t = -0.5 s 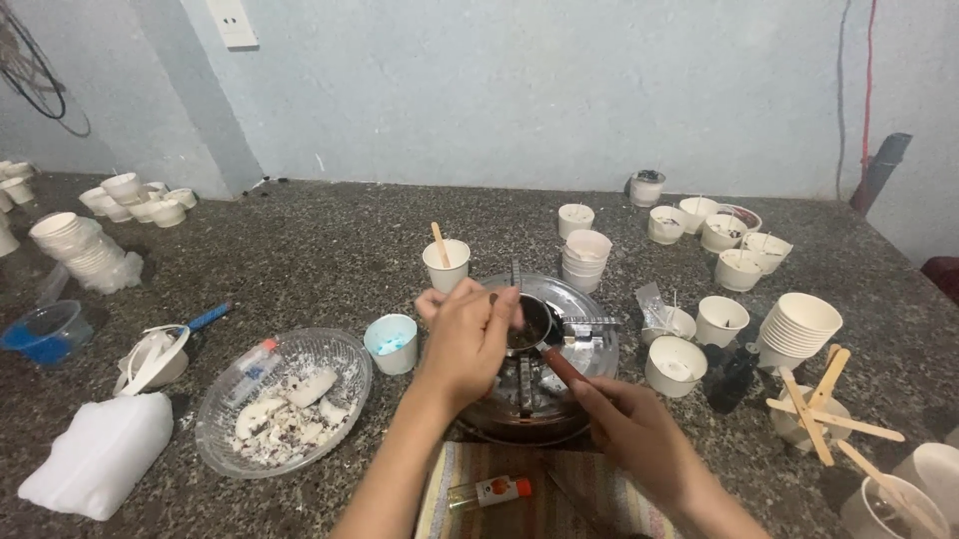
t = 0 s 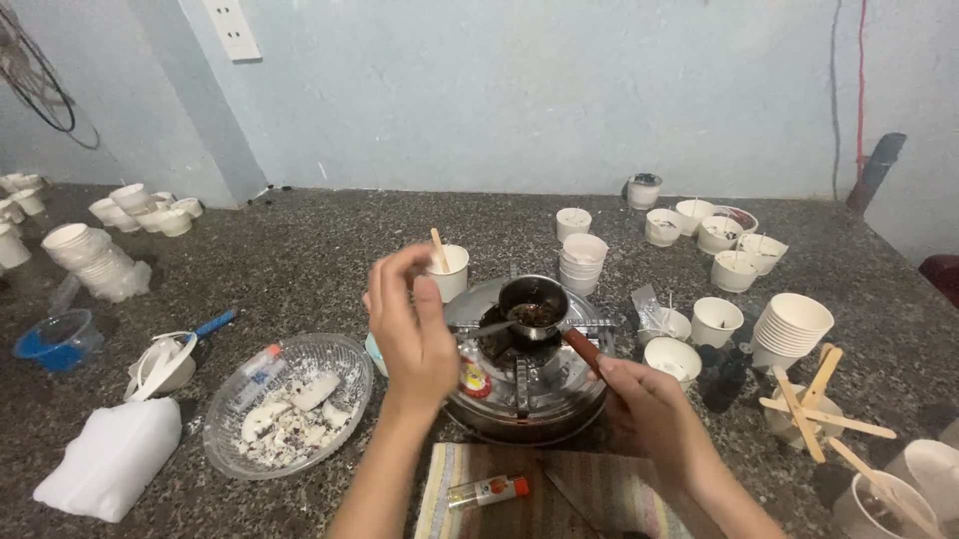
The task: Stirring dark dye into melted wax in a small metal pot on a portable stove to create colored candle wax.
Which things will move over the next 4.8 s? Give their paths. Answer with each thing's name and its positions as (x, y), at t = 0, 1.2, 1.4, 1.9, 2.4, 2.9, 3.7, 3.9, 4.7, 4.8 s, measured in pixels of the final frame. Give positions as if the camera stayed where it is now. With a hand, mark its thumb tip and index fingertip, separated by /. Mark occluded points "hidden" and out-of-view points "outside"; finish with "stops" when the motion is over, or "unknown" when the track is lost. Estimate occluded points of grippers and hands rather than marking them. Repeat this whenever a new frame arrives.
small metal pot with wooden handle: (536, 310) (577, 288) (580, 287) (584, 289) (583, 289) (585, 288) (569, 289) (567, 289) (521, 330) (524, 330)
black-handled scissors: (587, 512) (594, 459) (563, 419) (451, 320) (487, 340) (482, 335) (608, 481) (632, 494) stops
left hand: (424, 280)/(437, 250) (599, 469)/(643, 464) (556, 428)/(593, 408) (455, 319)/(437, 289) (493, 340)/(470, 301) (499, 329)/(488, 296) (625, 470)/(589, 456) (605, 409)/(595, 410) (490, 286)/(507, 295) (493, 282)/(510, 306)
right hand: (604, 359)/(602, 400) (639, 335)/(613, 356) (642, 336)/(619, 354) (649, 336)/(622, 355) (645, 337)/(620, 355) (646, 338)/(620, 356) (635, 343)/(614, 369) (634, 344)/(646, 396) (588, 379)/(608, 426) (588, 381)/(605, 426)

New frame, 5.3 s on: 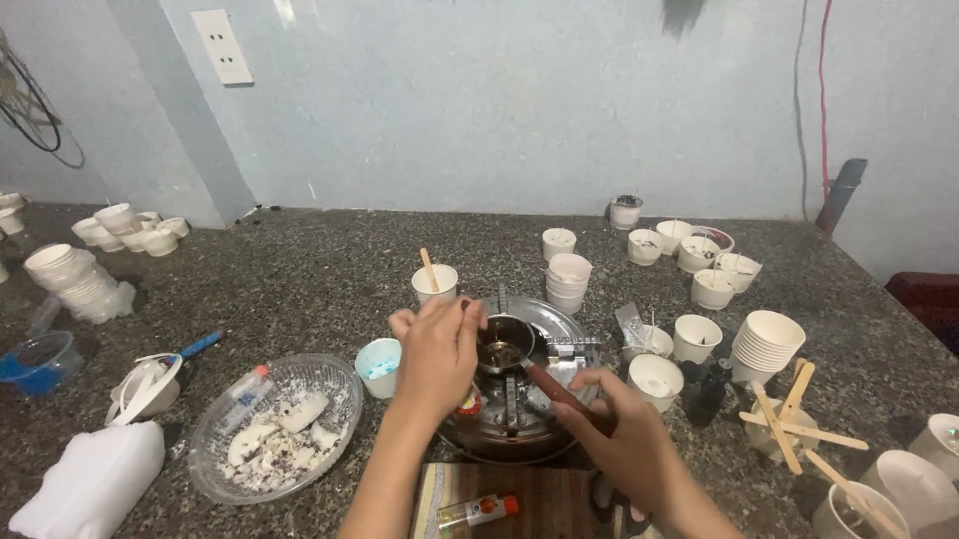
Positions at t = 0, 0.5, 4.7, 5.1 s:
right hand: (560, 413)/(562, 404) (520, 466)/(515, 425) unknown

